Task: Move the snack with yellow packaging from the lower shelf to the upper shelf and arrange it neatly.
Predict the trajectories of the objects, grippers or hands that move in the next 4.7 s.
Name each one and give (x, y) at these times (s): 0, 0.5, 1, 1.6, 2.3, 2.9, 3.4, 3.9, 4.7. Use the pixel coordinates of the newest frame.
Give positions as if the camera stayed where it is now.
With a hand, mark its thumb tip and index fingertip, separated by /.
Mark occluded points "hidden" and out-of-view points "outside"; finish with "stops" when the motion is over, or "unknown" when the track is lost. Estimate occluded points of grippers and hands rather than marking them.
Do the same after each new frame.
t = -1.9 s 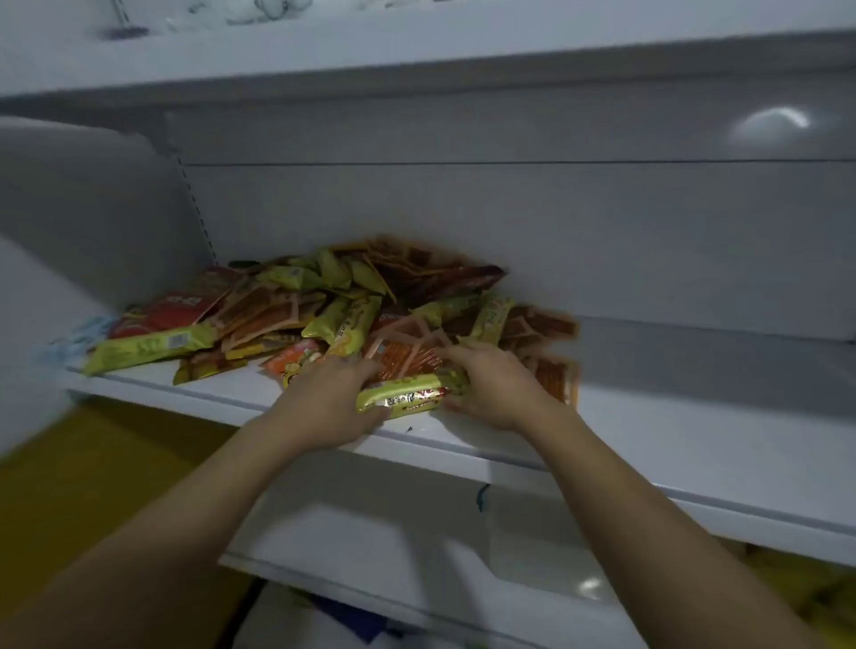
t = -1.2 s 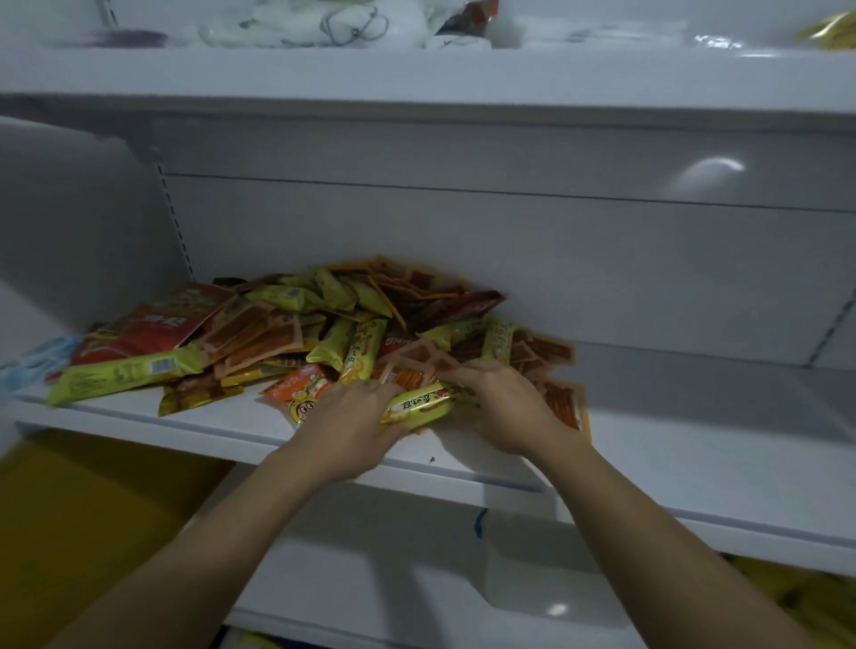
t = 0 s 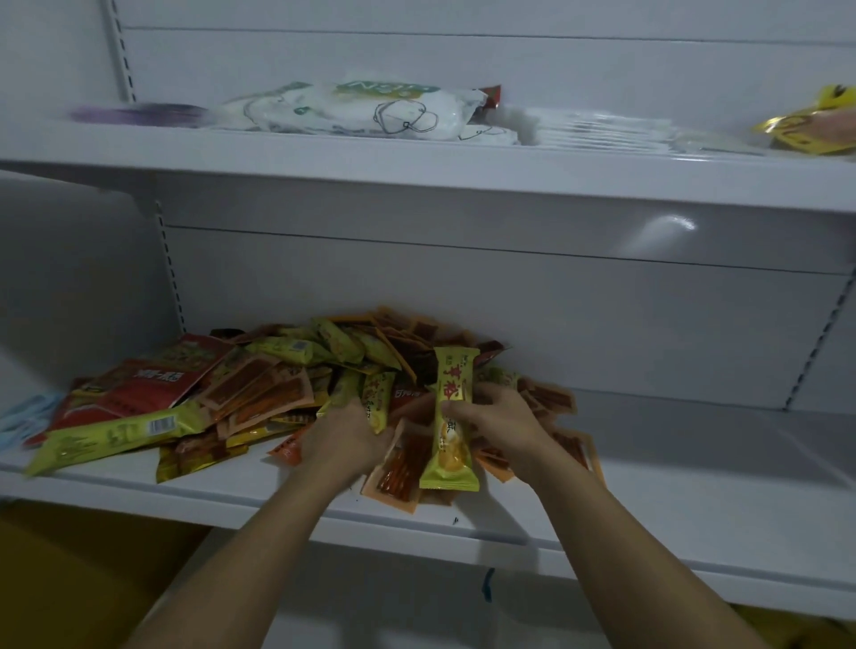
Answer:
yellow snack bar packet: (453, 418) (464, 422) (545, 433) outside outside outside hidden outside outside
yellow snack bar packet: (376, 401) (406, 397) (475, 401) outside outside outside outside outside outside
left hand: (401, 422)/(360, 413) (416, 422)/(394, 402) (488, 432)/(457, 393) outside outside outside outside outside outside
right hand: (444, 403)/(447, 398) (451, 403)/(458, 399) (530, 413)/(538, 406) outside outside outside unknown

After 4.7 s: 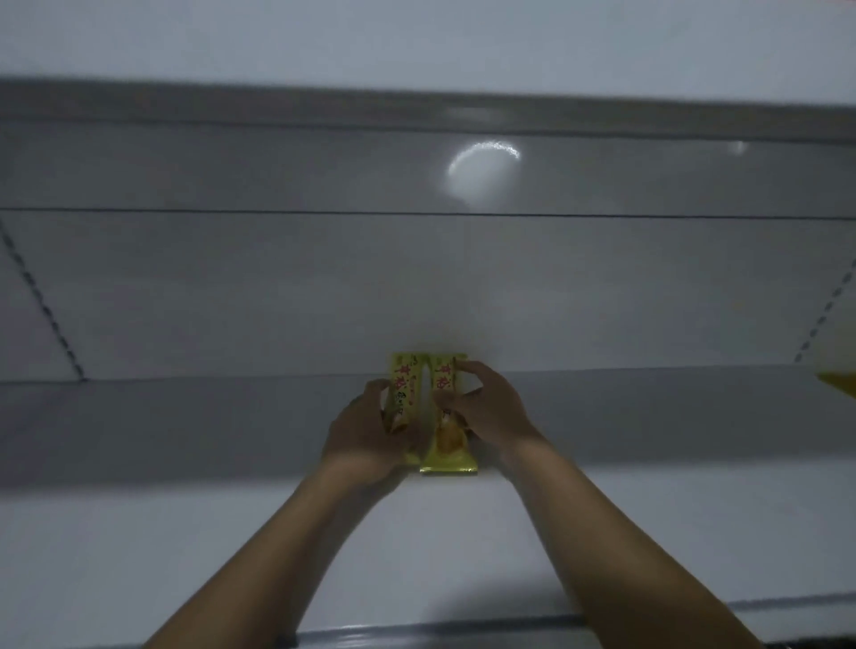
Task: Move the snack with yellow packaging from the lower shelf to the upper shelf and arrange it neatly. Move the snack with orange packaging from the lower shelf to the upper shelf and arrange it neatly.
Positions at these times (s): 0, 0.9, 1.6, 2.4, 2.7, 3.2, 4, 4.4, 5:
yellow snack bar packet: (448, 412) (419, 399) (425, 397) (352, 401) (318, 394) (311, 398) (312, 408) hidden hidden
yellow snack bar packet: (405, 401) (388, 398) (395, 397) (321, 400) (291, 395) (286, 398) (277, 414) hidden hidden
left hand: (419, 423)/(391, 378) (393, 416)/(383, 400) (386, 419)/(383, 397) (333, 436)/(319, 401) (287, 419)/(297, 398) (287, 419)/(293, 387) outside outside outside
right hand: (433, 393)/(450, 364) (413, 428)/(414, 382) (409, 422)/(416, 381) (347, 430)/(351, 391) (311, 419)/(322, 389) (317, 412)/(328, 385) outside outside outside

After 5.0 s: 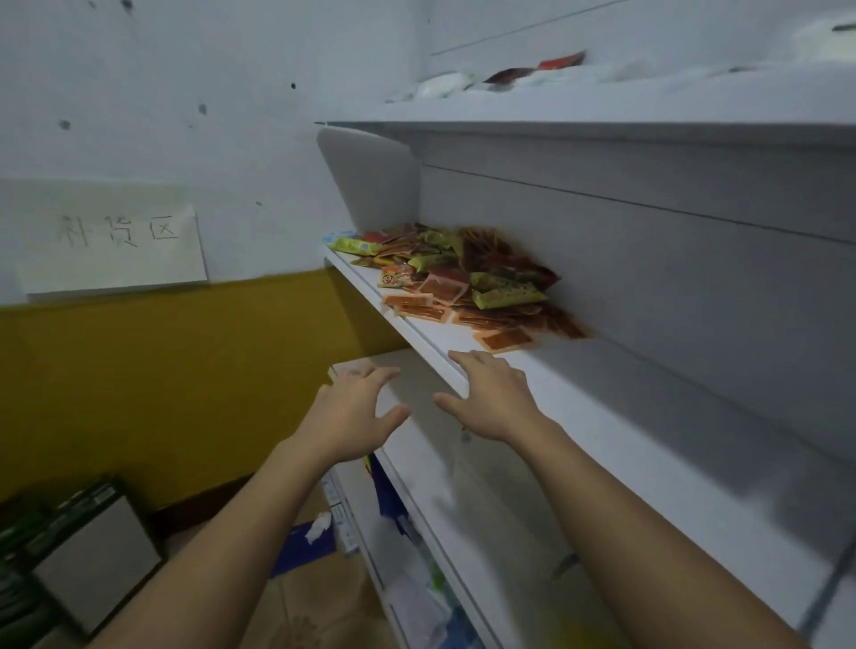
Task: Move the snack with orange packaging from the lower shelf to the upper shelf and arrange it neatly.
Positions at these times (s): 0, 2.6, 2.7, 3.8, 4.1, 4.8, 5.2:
stack of orange snack sachets: (417, 306) (463, 305) (468, 311) (480, 333) (484, 335) (485, 328) (495, 311)
stack of orange snack sachets: (503, 339) (505, 338) (509, 342) (517, 342) (514, 339) (519, 327) (539, 320)
left hand: (413, 402)/(401, 361) (462, 304)/(474, 281) (468, 307)/(473, 295) (486, 329)/(489, 315) (489, 334)/(493, 316) (497, 330)/(490, 297) (505, 318)/(499, 287)
right hand: (433, 390)/(451, 345) (505, 332)/(517, 318) (520, 336)/(531, 318) (504, 339)/(537, 324) (499, 327)/(539, 321) (504, 330)/(513, 315) (524, 321)/(536, 309)

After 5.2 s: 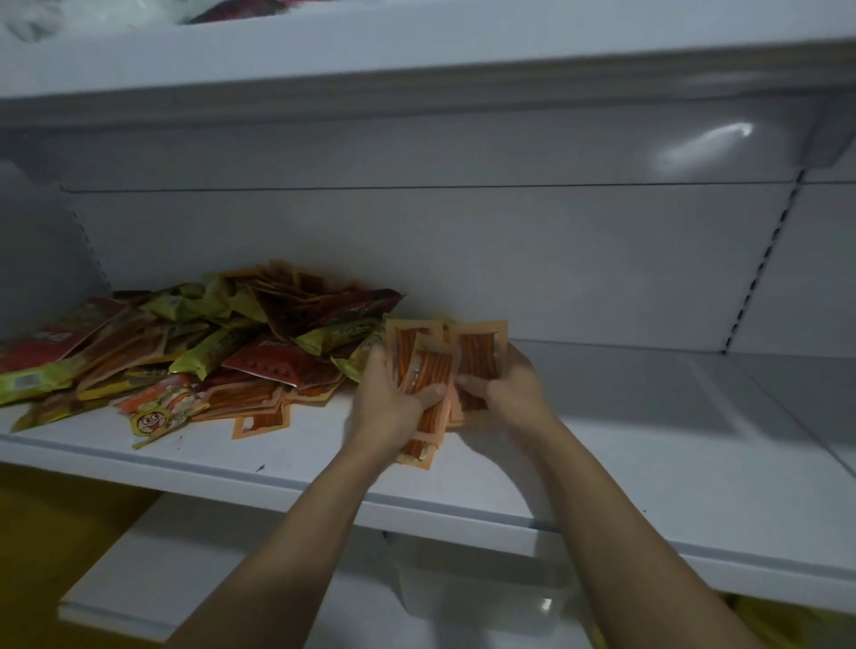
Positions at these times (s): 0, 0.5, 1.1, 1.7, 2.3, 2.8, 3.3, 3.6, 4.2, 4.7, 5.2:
stack of orange snack sachets: (421, 385) (462, 386) (464, 395) (799, 458) hidden hidden hidden hidden hidden outside outside
stack of orange snack sachets: (477, 365) (523, 381) (565, 397) outside hidden hidden hidden hidden hidden outside outside
left hand: (442, 388)/(413, 350) (477, 397)/(461, 361) (475, 400)/(467, 377) (836, 476)/(815, 437) unknown
right hand: (459, 376)/(462, 353) (502, 394)/(499, 373) (549, 396)/(561, 380) outside unknown

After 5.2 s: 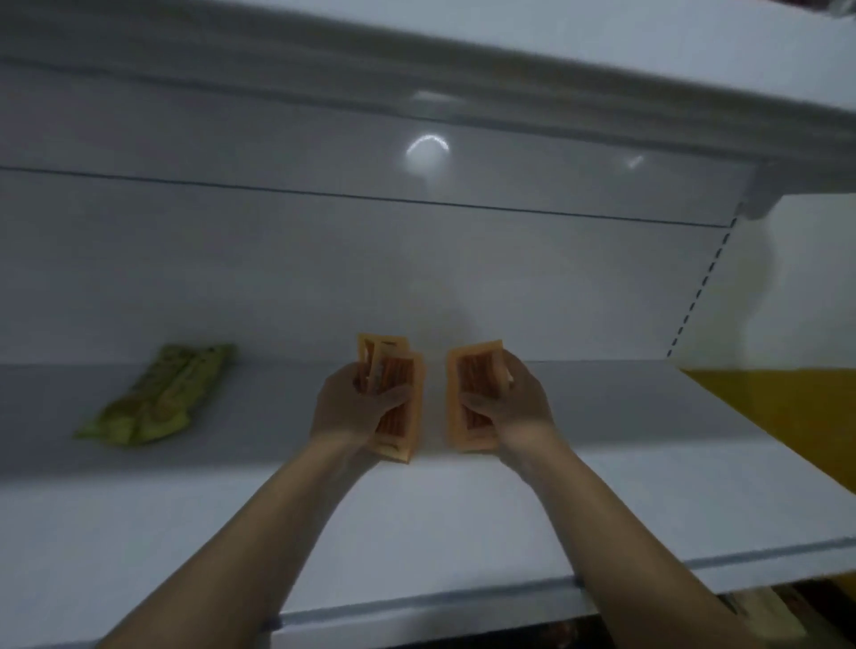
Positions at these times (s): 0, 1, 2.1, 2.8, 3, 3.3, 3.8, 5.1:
stack of orange snack sachets: (391, 397) (421, 385) (447, 380) (439, 381) (441, 380) (438, 380) (438, 381) (369, 383)
stack of orange snack sachets: (477, 395) (460, 383) (509, 375) (531, 379) (538, 378) (540, 378) (527, 379) (499, 380)
left hand: (409, 392)/(391, 389) (420, 367)/(391, 354) (497, 394)/(478, 380) (488, 396)/(469, 358) (493, 394)/(475, 383) (474, 388)/(468, 389) (493, 390)/(484, 388) (369, 405)/(319, 367)
right hand: (465, 405)/(471, 364) (461, 371)/(472, 354) (500, 373)/(501, 374) (494, 382)/(498, 376) (493, 382)/(489, 365) (497, 379)/(491, 365) (533, 379)/(522, 382) (434, 402)/(423, 378)

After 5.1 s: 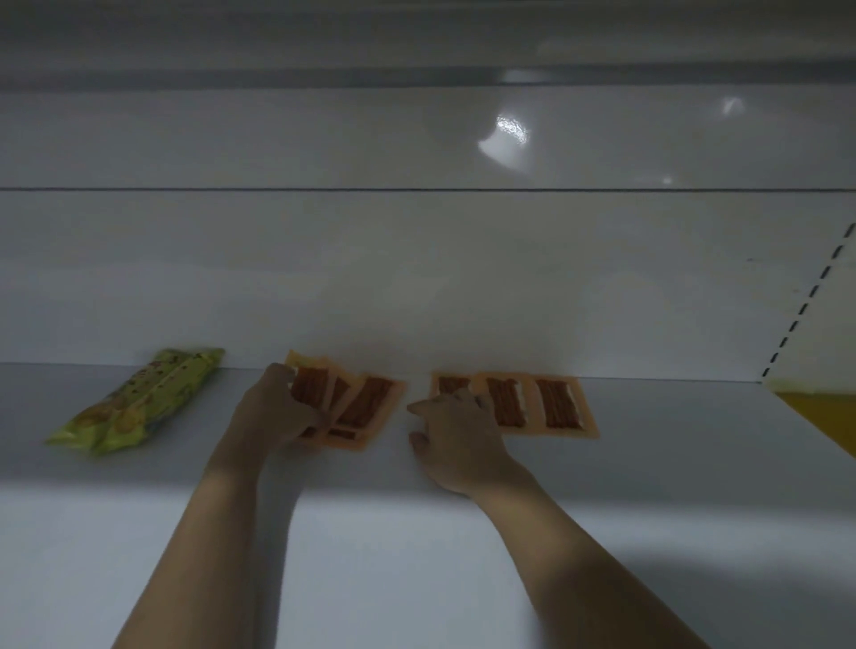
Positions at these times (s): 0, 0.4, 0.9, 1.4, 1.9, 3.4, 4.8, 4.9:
stack of orange snack sachets: (337, 401) (353, 407) (348, 390) (288, 405) (277, 411) (280, 409) (270, 419) (270, 419)
stack of orange snack sachets: (508, 403) (508, 403) (508, 403) (508, 403) (505, 397) (484, 403) stops
left hand: (336, 427)/(295, 379) (374, 414)/(334, 408) (364, 394)/(324, 380) (308, 394)/(267, 381) (405, 411)/(414, 402) (291, 416)/(267, 412) (379, 485)/(382, 453) (377, 495)/(385, 469)
right hand: (409, 428)/(406, 397) (390, 437)/(375, 416) (391, 427)/(380, 406) (371, 438)/(385, 426) (433, 414)/(436, 405) (299, 418)/(297, 425) (451, 478)/(448, 475) (437, 485)/(436, 481)

